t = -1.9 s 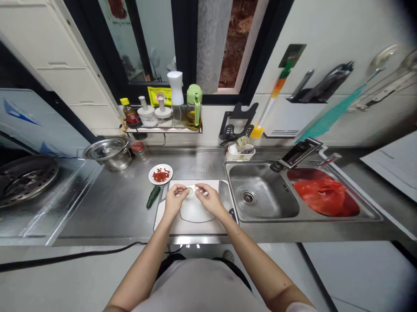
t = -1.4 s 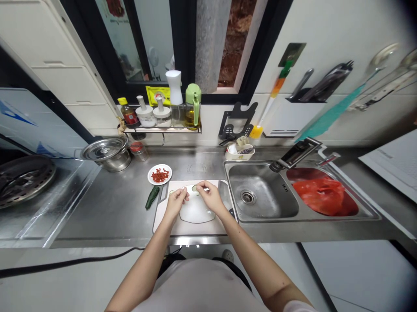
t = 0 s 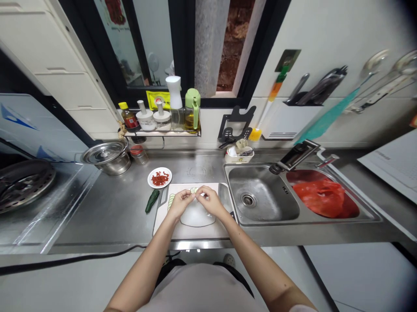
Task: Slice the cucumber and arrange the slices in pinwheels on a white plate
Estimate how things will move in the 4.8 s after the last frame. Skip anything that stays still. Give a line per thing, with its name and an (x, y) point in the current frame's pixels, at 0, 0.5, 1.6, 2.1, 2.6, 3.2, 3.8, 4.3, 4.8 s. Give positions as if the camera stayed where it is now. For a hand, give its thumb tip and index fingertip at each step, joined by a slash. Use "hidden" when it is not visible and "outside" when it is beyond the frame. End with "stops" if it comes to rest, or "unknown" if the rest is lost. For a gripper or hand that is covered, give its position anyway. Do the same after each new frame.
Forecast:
right hand: (197, 194)/(197, 198) (198, 194)/(198, 198) (200, 190)/(198, 191) (200, 190)/(198, 191) (200, 190)/(198, 190) (201, 190)/(201, 188) (202, 191)/(203, 189) stops

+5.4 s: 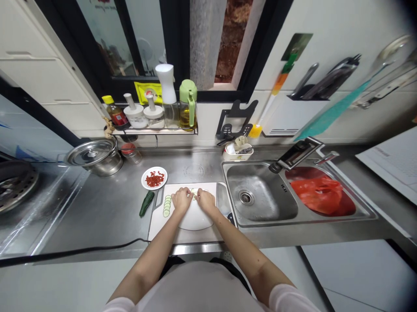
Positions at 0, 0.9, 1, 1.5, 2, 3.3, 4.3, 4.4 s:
thin cucumber slice: (166, 213) (166, 213) (166, 213) hidden hidden (168, 210) (192, 198) (193, 200)
left hand: (192, 192)/(190, 194) (192, 192)/(190, 194) (192, 192)/(190, 194) (179, 195)/(178, 194) (165, 212)/(164, 210) (168, 209)/(166, 210) (188, 196)/(193, 204) (190, 198)/(193, 204)
right hand: (197, 195)/(198, 194) (199, 195)/(198, 196) (201, 196)/(200, 196) (208, 200)/(206, 201) (207, 213)/(204, 215) (204, 214)/(203, 215) (197, 202)/(192, 199) (197, 202)/(192, 200)

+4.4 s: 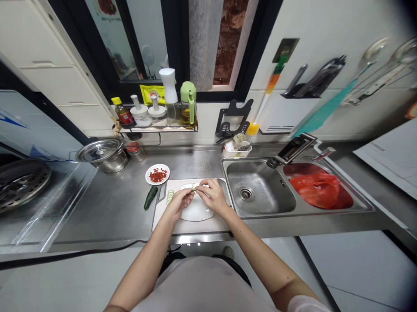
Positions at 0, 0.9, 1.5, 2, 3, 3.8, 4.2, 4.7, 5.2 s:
thin cucumber slice: (194, 189) (195, 191) (197, 194) (205, 197) stops
left hand: (192, 187)/(194, 194) (196, 191)/(194, 192) (199, 190)/(198, 193) (205, 194)/(203, 196) (204, 199)/(203, 199) stops
right hand: (198, 191)/(194, 189) (196, 192)/(198, 195) (199, 191)/(200, 197) (206, 196)/(207, 199) (210, 198)/(211, 198) (208, 204)/(208, 202) stops

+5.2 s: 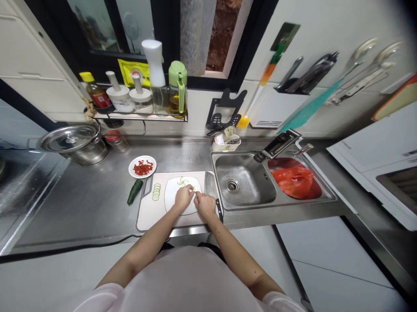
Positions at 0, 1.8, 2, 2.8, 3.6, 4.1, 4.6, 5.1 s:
thin cucumber slice: (155, 198) (155, 198) (155, 198) (152, 200) (168, 188) (181, 184) (180, 184) (180, 190)
left hand: (193, 191)/(193, 190) (166, 189)/(164, 188) unknown
right hand: (197, 197)/(197, 196) (214, 189)/(212, 187) (215, 190)/(213, 188) (209, 192)/(207, 191) (194, 186)/(192, 183) (184, 182)/(183, 185) (182, 185)/(183, 188) (181, 188)/(181, 189)

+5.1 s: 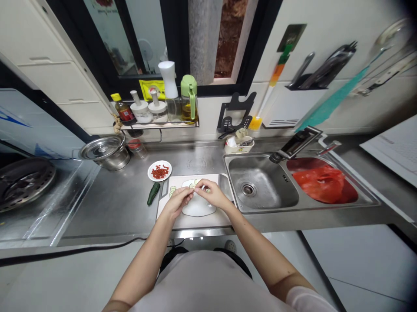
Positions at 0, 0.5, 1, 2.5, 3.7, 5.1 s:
thin cucumber slice: (195, 190) (195, 191) (198, 191) (209, 191) stops
left hand: (195, 189)/(191, 194) (195, 188)/(194, 193) (198, 189)/(196, 192) (205, 193)/(204, 192) (206, 196)/(206, 194) (209, 193)/(207, 194)
right hand: (196, 189)/(195, 190) (196, 188)/(197, 191) (199, 188)/(200, 191) (213, 191)/(213, 191) (214, 191)/(212, 191) (215, 191)/(216, 190)

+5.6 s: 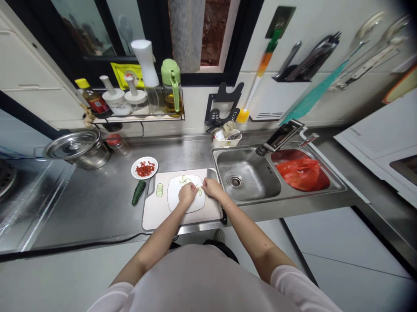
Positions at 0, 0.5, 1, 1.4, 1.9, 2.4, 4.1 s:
left hand: (197, 189)/(195, 190) (197, 189)/(195, 190) (197, 188)/(195, 190) (197, 189)/(196, 191) (193, 186)/(193, 189) (168, 190)/(169, 193) (163, 188)/(161, 188)
right hand: (203, 186)/(204, 185) (203, 186)/(204, 185) (204, 184)/(205, 184) (205, 183)/(206, 184) (207, 180)/(207, 181) (204, 185)/(204, 186) (199, 191)/(200, 193)

